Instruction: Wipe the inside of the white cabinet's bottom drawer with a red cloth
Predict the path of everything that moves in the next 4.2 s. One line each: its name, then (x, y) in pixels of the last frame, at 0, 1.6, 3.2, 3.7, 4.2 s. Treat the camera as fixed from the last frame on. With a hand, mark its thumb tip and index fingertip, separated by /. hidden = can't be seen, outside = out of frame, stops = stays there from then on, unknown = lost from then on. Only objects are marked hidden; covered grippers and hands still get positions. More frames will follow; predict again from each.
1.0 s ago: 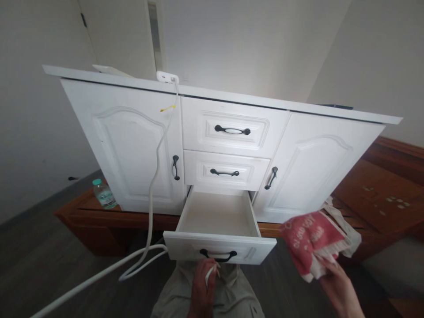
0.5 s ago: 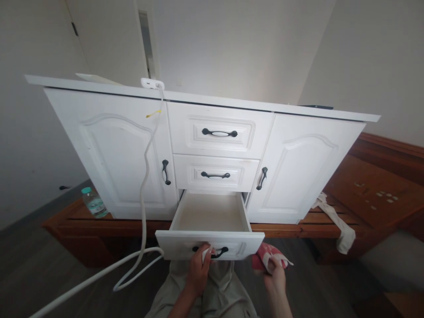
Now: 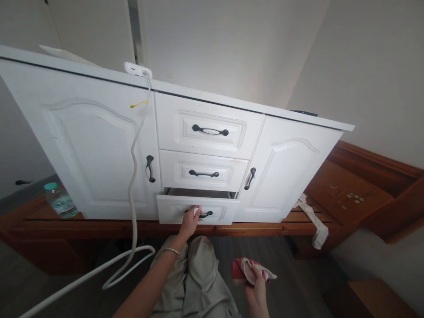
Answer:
red and white cloth: (250, 271) (166, 213) hidden (183, 279) hidden
right hand: (251, 265)/(253, 265) (167, 225)/(163, 219) unknown

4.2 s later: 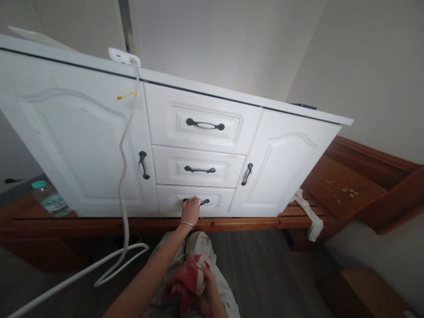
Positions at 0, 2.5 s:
white drawer with black handle: (195, 201) (193, 250)
left hand: (199, 202)/(202, 203) (194, 270)/(195, 280)

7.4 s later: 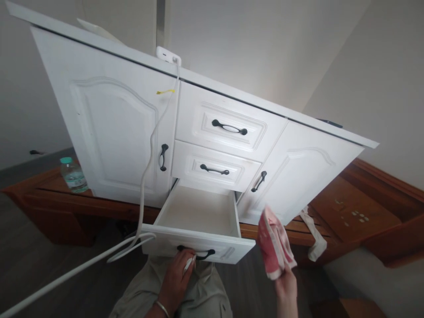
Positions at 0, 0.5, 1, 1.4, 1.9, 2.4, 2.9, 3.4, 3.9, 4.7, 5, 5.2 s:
red and white cloth: hidden (262, 242) (238, 244) (226, 243) (217, 258) (215, 274) (212, 271) (209, 275) (208, 274) (213, 265) (225, 227) (233, 201)
white drawer with black handle: (197, 246) (204, 208) (207, 199) stops
small white handheld item: (188, 263) (198, 217) (201, 207) (211, 247) (205, 244) (203, 274) (200, 272) (195, 286) (194, 285) (197, 245) (206, 208) (211, 202)
left hand: (193, 262)/(197, 261) (201, 216)/(202, 220) (205, 205)/(204, 209) (219, 254)/(217, 246) (211, 244)/(209, 246) (203, 281)/(210, 276) (202, 276)/(204, 272) (191, 293)/(199, 286) (190, 292)/(201, 282) (199, 247)/(202, 246) (212, 211)/(210, 210) (220, 205)/(216, 203)

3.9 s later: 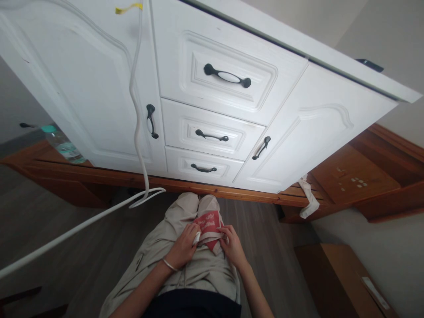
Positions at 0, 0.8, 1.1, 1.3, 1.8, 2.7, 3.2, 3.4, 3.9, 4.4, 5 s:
red and white cloth: (209, 230) (214, 223) (223, 192) (231, 167) (208, 248) (205, 234) (205, 233) (206, 226) (228, 227) (219, 233) (220, 233)
small white handheld item: (197, 238) (198, 208) (204, 175) (207, 168) (187, 271) (194, 236) (182, 235) (193, 192) (204, 167) (206, 172) (206, 173)
left hand: (194, 242)/(204, 236) (200, 210)/(202, 209) (210, 178)/(208, 177) (218, 172)/(213, 169) (198, 280)/(194, 281) (192, 241)/(195, 236) (188, 240)/(186, 238) (191, 196)/(198, 191) (207, 168)/(208, 166) (208, 171)/(210, 170) (207, 172)/(210, 171)
right hand: (223, 240)/(217, 231) (226, 202)/(219, 198) (235, 172)/(230, 168) (247, 167)/(244, 161) (227, 270)/(221, 267) (214, 228)/(215, 214) (198, 253)/(200, 225) (205, 238)/(204, 220) (237, 226)/(229, 223) (226, 225)/(224, 222) (200, 250)/(215, 223)

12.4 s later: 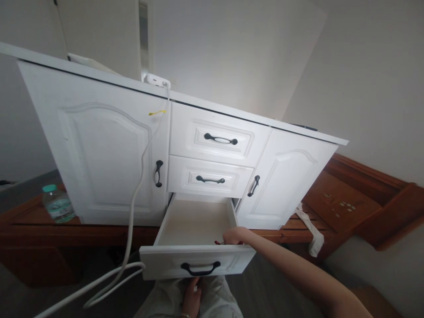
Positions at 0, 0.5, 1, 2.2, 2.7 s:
red and white cloth: (223, 242) (239, 227) (238, 230) (278, 249) hidden
white drawer with black handle: (199, 261) (201, 259) (201, 260) (203, 215) (203, 212)
small white handheld item: hidden (197, 298) (209, 289) hidden hidden
left hand: (198, 290)/(202, 276) (204, 290)/(215, 281) (209, 286)/(214, 270) (215, 218)/(208, 228) (214, 212)/(210, 221)
right hand: (228, 248)/(231, 249) (243, 228)/(231, 221) (239, 219)/(235, 216) (287, 250)/(276, 239) unknown

